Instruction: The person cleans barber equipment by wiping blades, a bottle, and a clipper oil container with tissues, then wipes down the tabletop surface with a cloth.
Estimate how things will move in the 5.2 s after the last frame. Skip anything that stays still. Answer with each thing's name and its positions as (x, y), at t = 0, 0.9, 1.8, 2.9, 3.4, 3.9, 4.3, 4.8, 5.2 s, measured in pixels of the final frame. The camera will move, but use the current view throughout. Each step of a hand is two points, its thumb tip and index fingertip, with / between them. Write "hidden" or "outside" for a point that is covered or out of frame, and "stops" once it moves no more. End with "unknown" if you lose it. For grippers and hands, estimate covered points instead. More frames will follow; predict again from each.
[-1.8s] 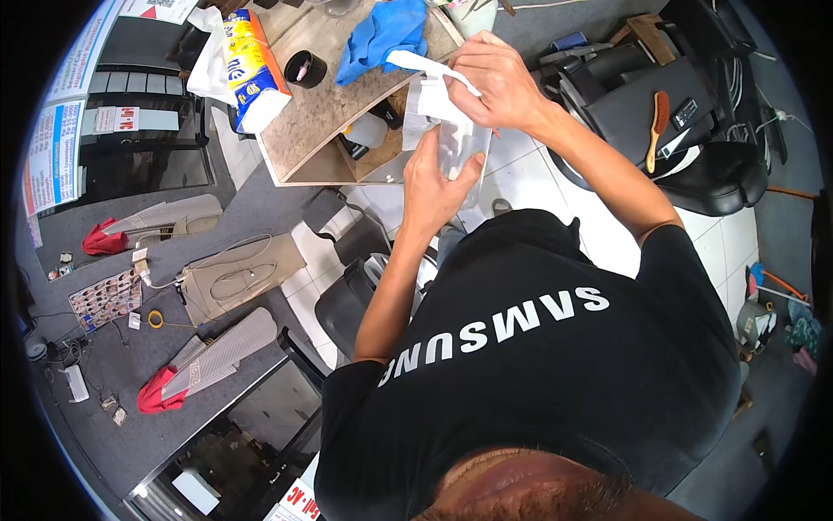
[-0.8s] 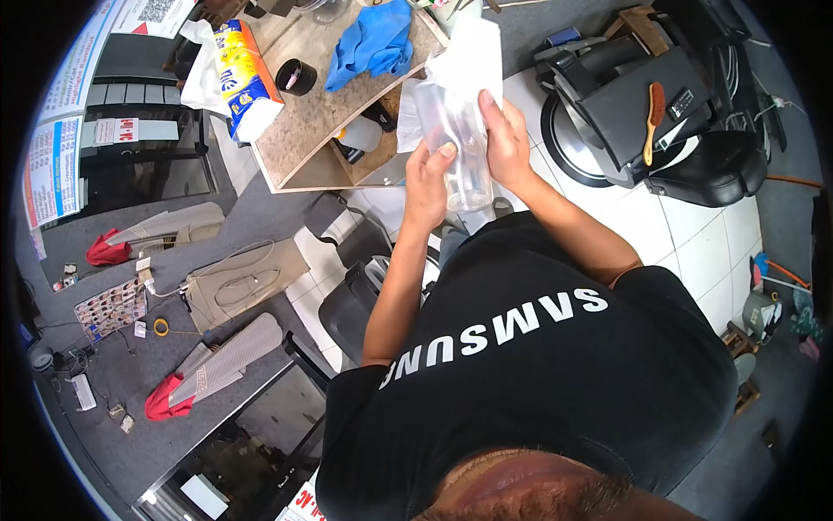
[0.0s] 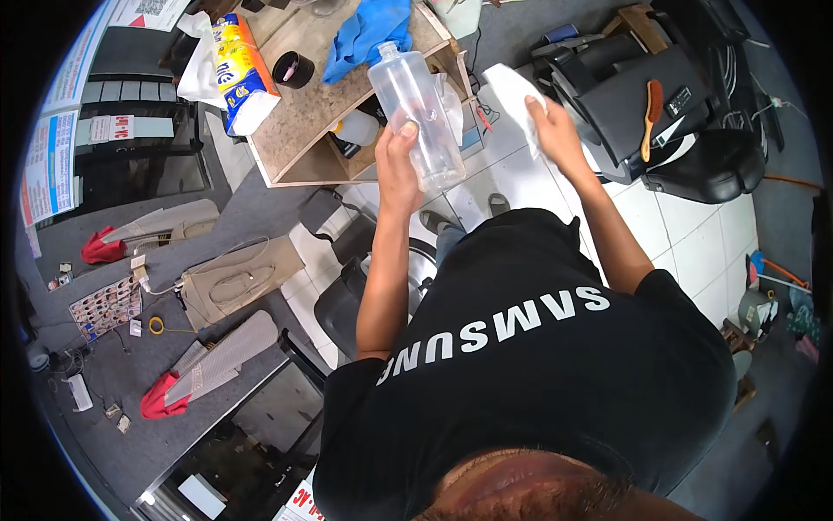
clear plastic bottle: (415, 120) (413, 106) (394, 111) (401, 110) (437, 108) (421, 103) (379, 93) (407, 97) (389, 104)
white tissue: (517, 102) (463, 198) (474, 189) (467, 170) (510, 129) (424, 107) (472, 136) (465, 168) (493, 127)
left hand: (406, 123)/(425, 103) (405, 111)/(425, 95) (377, 113)/(401, 94) (369, 115)/(388, 95) (398, 108)/(429, 82) (390, 111)/(415, 83) (341, 111)/(374, 72) (416, 111)/(373, 86) (384, 113)/(369, 97)
right hand: (531, 102)/(516, 102) (490, 179)/(477, 170) (501, 179)/(475, 169) (487, 184)/(458, 178) (511, 100)/(501, 82) (458, 101)/(430, 83) (496, 147)/(476, 125) (470, 121)/(448, 121) (497, 119)/(486, 105)

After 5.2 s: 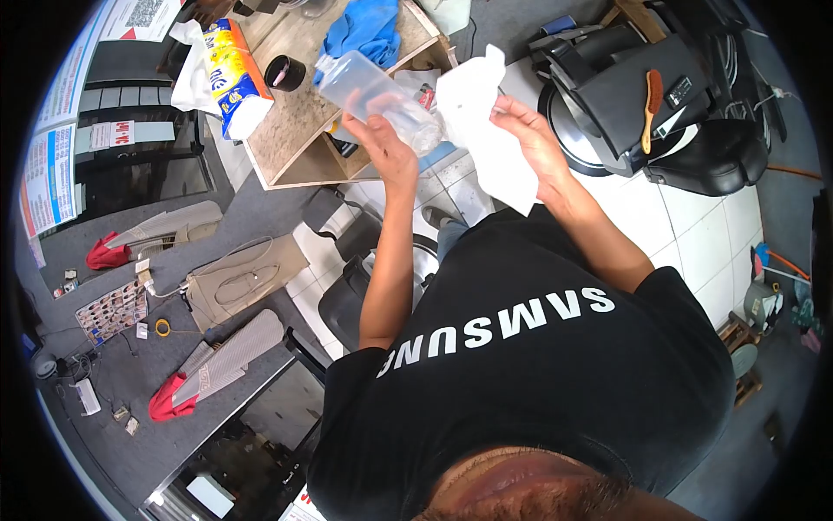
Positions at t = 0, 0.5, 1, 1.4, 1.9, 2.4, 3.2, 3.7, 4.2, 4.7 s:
clear plastic bottle: (379, 104) (389, 106) (399, 103) (397, 109) (436, 131) (426, 101) (409, 111) (394, 113) (369, 109) (345, 99)
white tissue: (484, 124) (443, 157) (450, 127) (462, 94) (437, 92) (446, 91) (403, 97) (483, 198) (440, 126) (474, 151)
left hand: (373, 114)/(358, 98) (356, 119)/(376, 95) (400, 116)/(370, 94) (394, 118)/(379, 98) (396, 120)/(456, 118) (418, 110)/(397, 90) (345, 133)/(391, 98) (380, 117)/(385, 88) (398, 117)/(338, 93) (382, 111)/(306, 94)
right hand: (488, 115)/(477, 102) (467, 166)/(445, 170) (463, 119)/(453, 112) (470, 114)/(466, 95) (443, 76)/(420, 89) (443, 95)/(433, 78) (409, 130)/(383, 109) (486, 184)/(472, 184) (438, 117)/(416, 110) (469, 120)/(455, 130)

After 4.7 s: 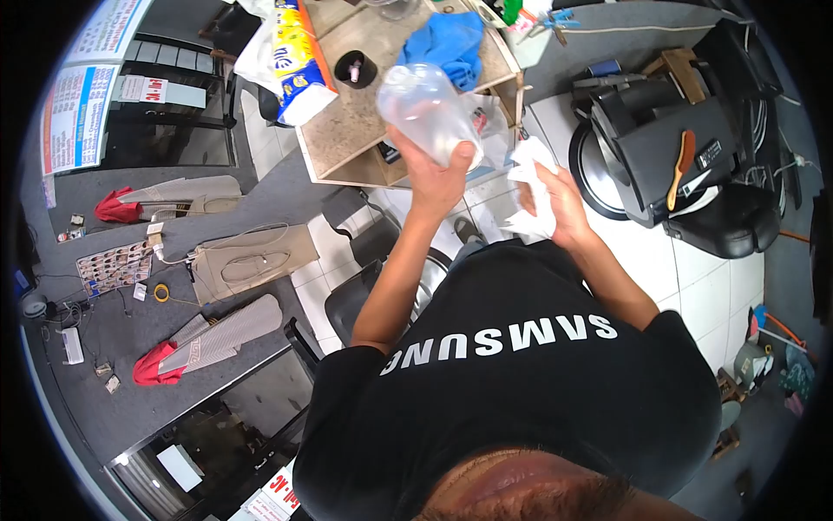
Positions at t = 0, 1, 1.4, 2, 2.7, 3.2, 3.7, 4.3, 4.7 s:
clear plastic bottle: (428, 115) (316, 16) stops
white tissue: (532, 189) (480, 175) (448, 149) (439, 168) (428, 136) (434, 128) (470, 115) (499, 128) (482, 149)
green oil bottle with red nozzle: hidden outside outside outside outside (431, 5) (490, 140) (494, 158) (505, 151)
left hand: (469, 138)/(390, 99) (337, 19)/(285, 14) (444, 167)/(429, 131) (424, 167)/(425, 173) (425, 161)/(422, 144) (419, 142)/(424, 142) (459, 125)/(477, 124) (476, 135)/(493, 122) (494, 139)/(495, 133)
right hand: (534, 159)/(518, 165) (488, 155)/(482, 155) (470, 129)/(469, 125) (437, 70)/(440, 55) outside (422, 29)/outside (483, 162)/(503, 143) (488, 171)/(492, 155) (498, 171)/(506, 143)

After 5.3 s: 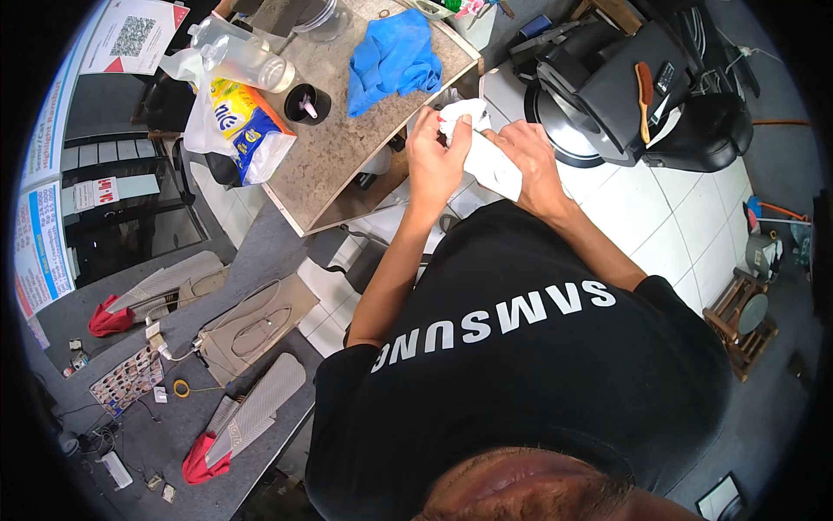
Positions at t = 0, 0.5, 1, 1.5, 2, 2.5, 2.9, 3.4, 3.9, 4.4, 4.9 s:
white tissue: (482, 151) (481, 167) (462, 151) (482, 127) (478, 129) (506, 138) (514, 144) (499, 149) (529, 166) (522, 146) (518, 150)
green oil bottle with red nozzle: (485, 147) (487, 156) (492, 181) (500, 122) (489, 113) (511, 126) (518, 129) (508, 127) (513, 119) (525, 129) (521, 127)
left hand: (471, 123)/(461, 124) (454, 125)/(484, 124) (420, 107)/(478, 114) (431, 115)/(456, 99) (481, 127)/(469, 120) (497, 139)/(489, 127) (503, 139)/(495, 130) (482, 125)/(492, 131) (518, 156)/(519, 141) (513, 144)/(512, 126) (505, 137)/(496, 124)
right hand: (493, 167)/(489, 134) (482, 180)/(471, 161) (492, 179)/(467, 178) (499, 155)/(498, 113) (488, 141)/(493, 101) (508, 152)/(508, 115) (516, 153)/(516, 118) (508, 149)/(508, 117) (520, 145)/(522, 109) (533, 147)/(526, 114) (532, 145)/(518, 112)

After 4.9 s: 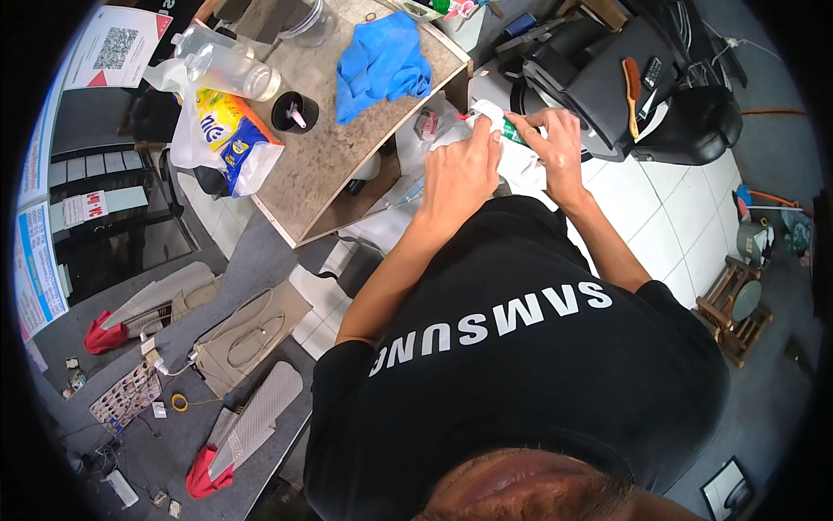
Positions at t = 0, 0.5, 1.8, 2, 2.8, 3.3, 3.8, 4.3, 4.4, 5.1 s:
white tissue: (510, 154) (473, 140) (512, 124) (498, 122) (456, 102) (466, 104) (469, 107) (457, 126) (468, 130) (451, 121)
green oil bottle with red nozzle: (513, 130) (519, 130) (508, 134) (498, 136) (477, 131) (483, 132) (486, 130) (449, 111) (468, 116) (482, 123)
left hand: (497, 140)/(488, 128) (452, 125)/(443, 127) (513, 123)/(498, 107) (503, 116)/(491, 104) (438, 101)/(474, 98) (455, 95)/(478, 97) (468, 105)/(474, 100) (482, 123)/(465, 109) (488, 134)/(467, 114) (460, 119)/(473, 126)
right hand: (524, 148)/(510, 114) (520, 144)/(519, 113) (501, 149)/(513, 125) (497, 156)/(505, 132) (478, 143)/(481, 130) (483, 147)/(498, 125) (481, 153)/(499, 130) (499, 138)/(503, 117) (504, 122)/(505, 101) (503, 102)/(496, 97)

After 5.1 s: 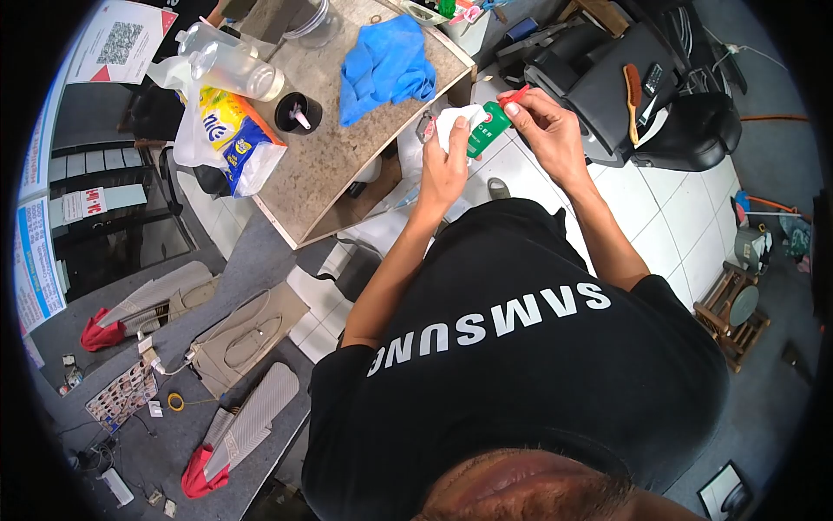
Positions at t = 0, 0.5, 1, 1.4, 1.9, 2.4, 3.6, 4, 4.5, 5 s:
white tissue: (454, 125) (463, 123) (461, 121) (454, 154) (432, 181) (420, 206) (392, 170) (392, 150) (404, 183) (403, 196)
green oil bottle with red nozzle: (485, 128) (496, 114) (493, 122) (482, 123) (367, 73) (274, 182) (283, 174) stops
blue cloth: (387, 68) (387, 68) (387, 68) (387, 68) (387, 68) (387, 68) (388, 32) (380, 26) outside (372, 1)
left hand: (464, 124)/(477, 130) (460, 118)/(490, 130) (467, 122)/(482, 124) (475, 152)/(462, 136) (428, 179)/(431, 178) (414, 198)/(416, 189) (369, 136)/(358, 117) (371, 113)/(352, 93) (395, 151)/(401, 145) (360, 158)/(398, 147)
right hand: (508, 108)/(500, 103) (493, 129)/(495, 100) (495, 136)/(492, 99) (480, 134)/(479, 109) (368, 102)/(363, 57) (284, 200)/(260, 171) (341, 16)/outside (329, 25)/(316, 19) outside outside

